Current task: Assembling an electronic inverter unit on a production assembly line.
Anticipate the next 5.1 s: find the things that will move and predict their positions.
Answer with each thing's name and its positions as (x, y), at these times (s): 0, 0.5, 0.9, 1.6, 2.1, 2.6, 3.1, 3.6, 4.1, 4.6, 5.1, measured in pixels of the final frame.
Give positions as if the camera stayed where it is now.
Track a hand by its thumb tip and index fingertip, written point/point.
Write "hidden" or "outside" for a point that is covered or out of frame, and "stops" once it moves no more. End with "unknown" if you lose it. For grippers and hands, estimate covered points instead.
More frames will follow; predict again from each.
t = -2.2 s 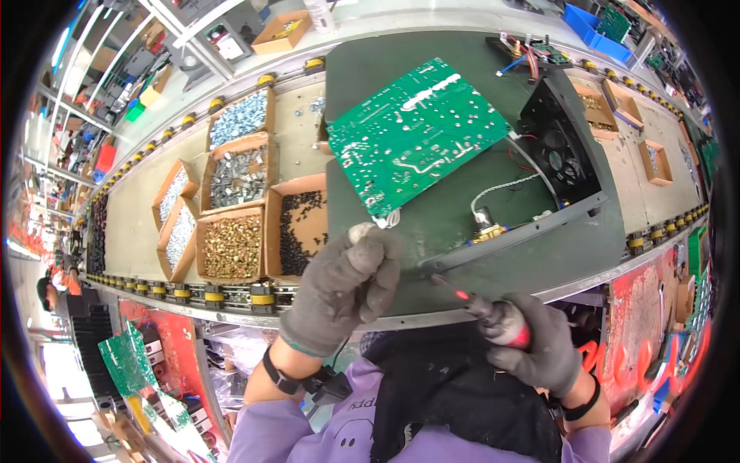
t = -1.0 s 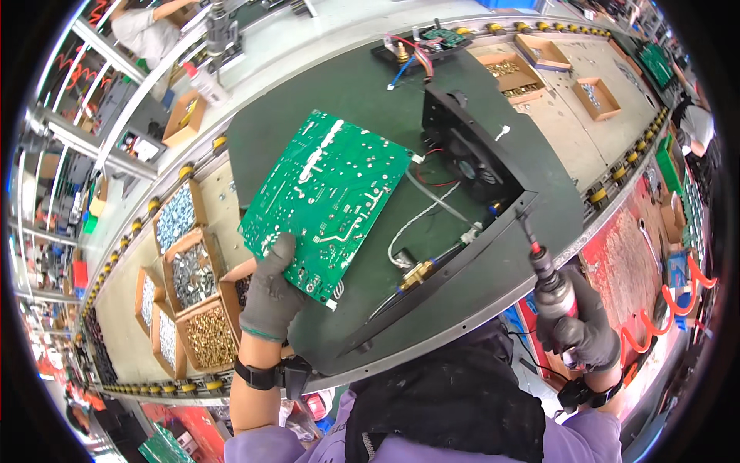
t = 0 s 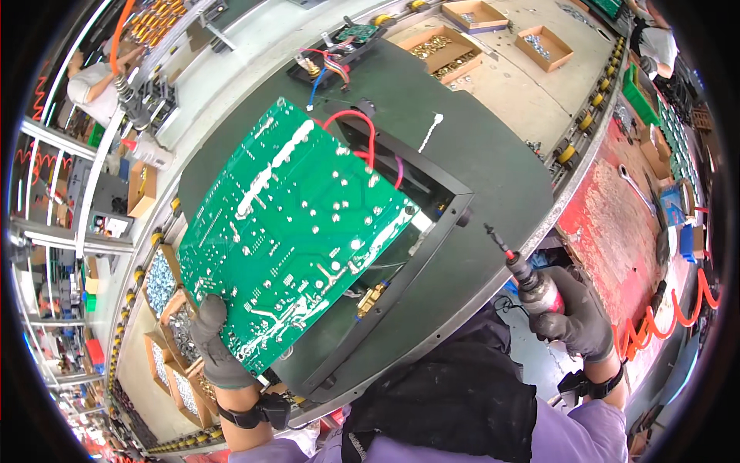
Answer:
large green circuit board: (291, 231) (313, 240) (318, 242) (325, 249) (327, 251) (318, 250) (319, 247) (329, 250) (338, 240) (338, 241) (352, 246)
black L-shaped metal chassis with fan: (416, 260) (416, 260) (416, 260) (416, 260) (416, 260) (416, 260) (416, 260) (429, 240) (415, 260) (405, 269) (432, 245)
red and silver pneumatic screwdriver: (539, 294) (520, 281) (527, 271) (539, 262) (547, 260) (549, 256) (551, 247) (573, 250) (613, 221) (633, 212) (633, 212)
left hand: (209, 300)/(232, 261) (246, 295)/(268, 263) (255, 299)/(271, 272) (316, 330)/(302, 301) (323, 337)/(312, 305) (310, 329)/(306, 301) (321, 336)/(319, 302) (308, 322)/(314, 295) (289, 303)/(306, 273) (239, 306)/(263, 273) (342, 136)/(335, 139)
right hand: (539, 327)/(525, 287) (511, 313)/(522, 269) (514, 325)/(539, 248) (529, 304)/(551, 241) (541, 294)/(557, 237) (547, 290)/(560, 232) (548, 278)/(565, 222) (550, 303)/(587, 224) (601, 229)/(618, 206) (441, 233)/(443, 146) (376, 136)/(376, 112)

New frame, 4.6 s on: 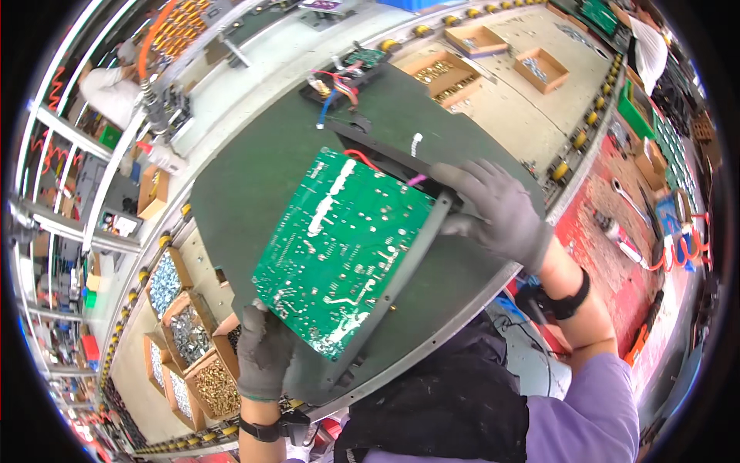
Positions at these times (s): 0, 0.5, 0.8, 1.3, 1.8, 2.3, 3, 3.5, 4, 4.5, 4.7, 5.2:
large green circuit board: (341, 249) (348, 250) (349, 251) (353, 241) (306, 250) (310, 238) (322, 234) (322, 241) (311, 245) (280, 262) (238, 279) (198, 340)
black L-shaped metal chassis with fan: (402, 272) (423, 250) (422, 247) (306, 272) (261, 276) (284, 259) (291, 256) (287, 278) (277, 254) (305, 233) (292, 247) (225, 312)
left hand: (245, 303)/(269, 277) (348, 152)/(343, 156) (345, 156)/(348, 161) (314, 116)/(317, 89) (254, 179)/(258, 139) (298, 210)/(302, 222) (289, 207)/(302, 209) (291, 183)/(274, 173) (226, 276)/(216, 261) (281, 316)/(244, 268) (213, 316)/(195, 286) (224, 289)/(202, 282)
right hand: (436, 240)/(438, 162) (379, 153)/(380, 132) (415, 186)/(397, 168) (337, 135)/(330, 121) (289, 133)/(276, 99) (278, 136)/(285, 119) (280, 119)/(294, 111) (285, 118)/(292, 108) (273, 107)/(274, 102) (296, 83)/(302, 63) (285, 155)/(280, 127) (278, 438)/(264, 434)

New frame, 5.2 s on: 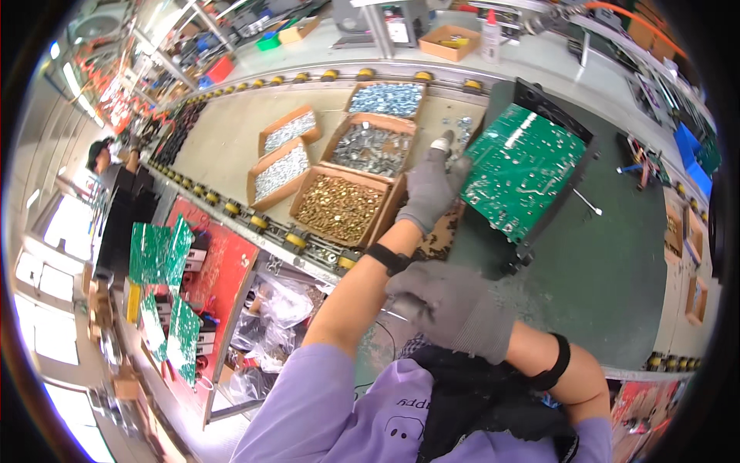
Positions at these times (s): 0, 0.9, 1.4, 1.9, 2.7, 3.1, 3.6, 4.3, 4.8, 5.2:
large green circuit board: (520, 170) (520, 170) (520, 170) (520, 170) (520, 170) (558, 184) (511, 168) (551, 221) (556, 197) (554, 194)
black L-shaped metal chassis with fan: (561, 191) (561, 191) (561, 191) (561, 191) (561, 191) (571, 209) (541, 207) (570, 257) stops
red and silver pneumatic screwdriver: (644, 425) (644, 425) (644, 425) (644, 425) (644, 425) (644, 425) (644, 425) (648, 380) (639, 298) (639, 292)
left hand: (462, 161)/(444, 136) (581, 21)/(563, 10) (601, 49)/(585, 35) (625, 50)/(614, 36) (647, 71)/(635, 58) (619, 122)/(596, 98) (574, 145)/(557, 125) (608, 239)/(604, 207) (597, 247)/(615, 204) (596, 248)/(614, 205)
right hand: (400, 306)/(395, 290) (418, 400)/(442, 345) (468, 366)/(494, 341) unknown

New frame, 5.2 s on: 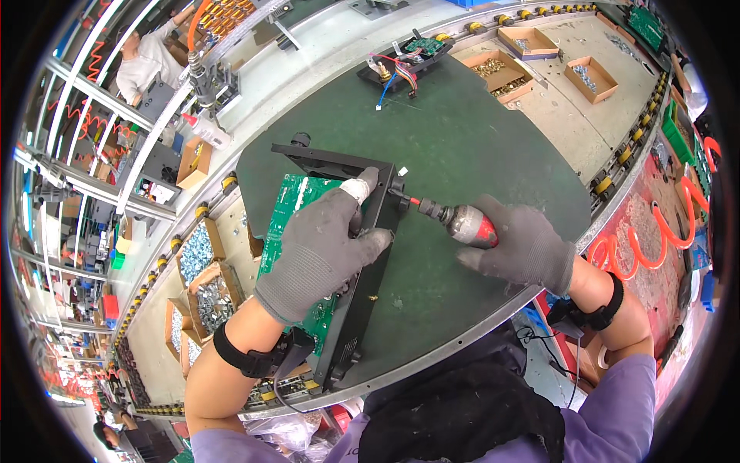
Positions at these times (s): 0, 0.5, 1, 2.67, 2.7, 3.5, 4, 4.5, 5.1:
large green circuit board: (295, 249) (294, 251) (293, 249) (306, 259) (306, 259) (306, 259) (306, 259) (308, 266) (306, 265)
red and silver pneumatic screwdriver: (469, 226) (473, 226) (475, 218) (639, 344) (635, 342) (417, 404) (405, 411) (436, 404) (423, 396)
left hand: (380, 239)/(367, 173) (380, 240)/(368, 172) (382, 237)/(368, 169) (471, 359)/(486, 334) (476, 352)/(486, 331) (333, 384)/(360, 381) (333, 395)/(360, 387) (312, 373)/(321, 347) (314, 373)/(311, 330)
right hand: (464, 258)/(475, 221) (469, 258)/(479, 220) (467, 255)/(478, 216) (634, 347)/(638, 350) (626, 348)/(632, 346) (435, 416)/(432, 377) (422, 421)/(423, 383) (448, 430)/(443, 374) (433, 419)/(434, 355)

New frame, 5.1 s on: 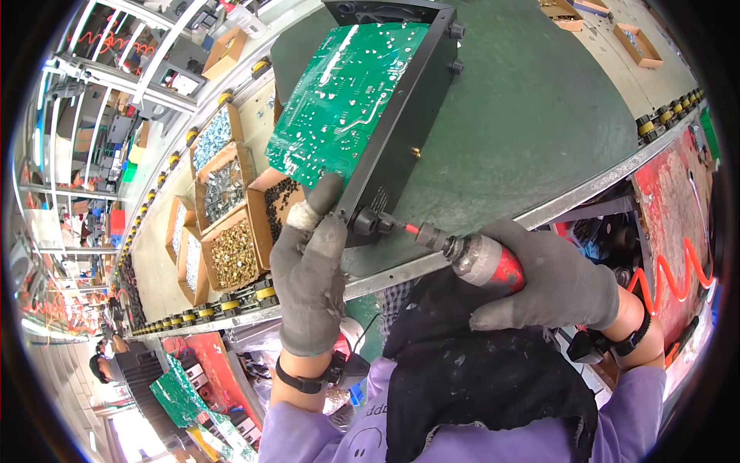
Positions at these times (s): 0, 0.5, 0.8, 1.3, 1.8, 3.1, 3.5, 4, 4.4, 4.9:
large green circuit board: (343, 102) (344, 103) (340, 103) (339, 104) (344, 106) (333, 15) (370, 29) (262, 105) (244, 129) (240, 107)
black L-shaped metal chassis with fan: (402, 122) (402, 122) (405, 118) (404, 118) (409, 119) (310, 96) (346, 104) (259, 142) (241, 158) (242, 145)
red and silver pneumatic screwdriver: (484, 262) (478, 258) (479, 256) (465, 261) (538, 210) (682, 217) stops
black front panel with small board and wires: outside outside outside outside outside outside outside outside (398, 3) (467, 98)
left hand: (332, 221)/(334, 181) (334, 223)/(336, 186) (338, 218)/(340, 184) (344, 219)/(347, 184) (296, 190)/(297, 168) (460, 116)/(426, 81) (375, 170)/(377, 152) (339, 208)/(333, 164) (312, 231)/(305, 192) (320, 210)/(319, 174)
right hand: (475, 324)/(480, 241) (471, 317)/(481, 240) (481, 315)/(494, 237) (467, 305)/(495, 231) (536, 268)/(552, 173) (485, 107)/(481, 56) (444, 49)/(463, 43) outside/(437, 3) outside/(413, 1) (499, 80)/(492, 83)

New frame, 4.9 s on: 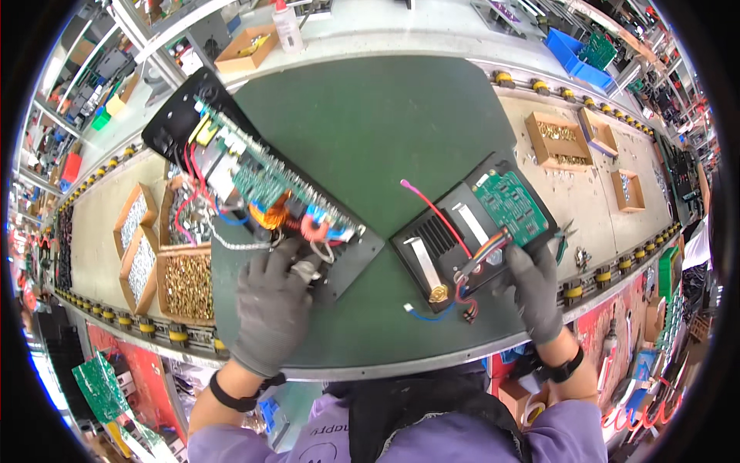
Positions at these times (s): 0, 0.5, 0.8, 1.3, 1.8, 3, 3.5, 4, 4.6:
large green circuit board: (272, 179) (301, 174) stops
black L-shaped metal chassis with fan: (254, 214) (282, 219) stops
black front panel with small board and wires: (474, 231) (490, 284) (486, 291) (491, 302) (487, 292) (501, 298) (501, 344) (443, 297) (452, 309)
left hand: (310, 296)/(321, 264) (433, 281)/(425, 247) (439, 268)/(426, 257) (442, 269)/(430, 262) (429, 273)/(421, 264) (338, 271)/(337, 260) (373, 335)/(372, 298) (299, 307)/(297, 262) (333, 267)/(333, 256)
right hand: (513, 242)/(503, 231) (565, 294)/(553, 246) (562, 278)/(543, 230) (562, 299)/(552, 255) (596, 245)/(542, 201) (503, 204)/(487, 248) (533, 231)/(499, 277) (457, 206)/(438, 244) (466, 213)/(440, 248)

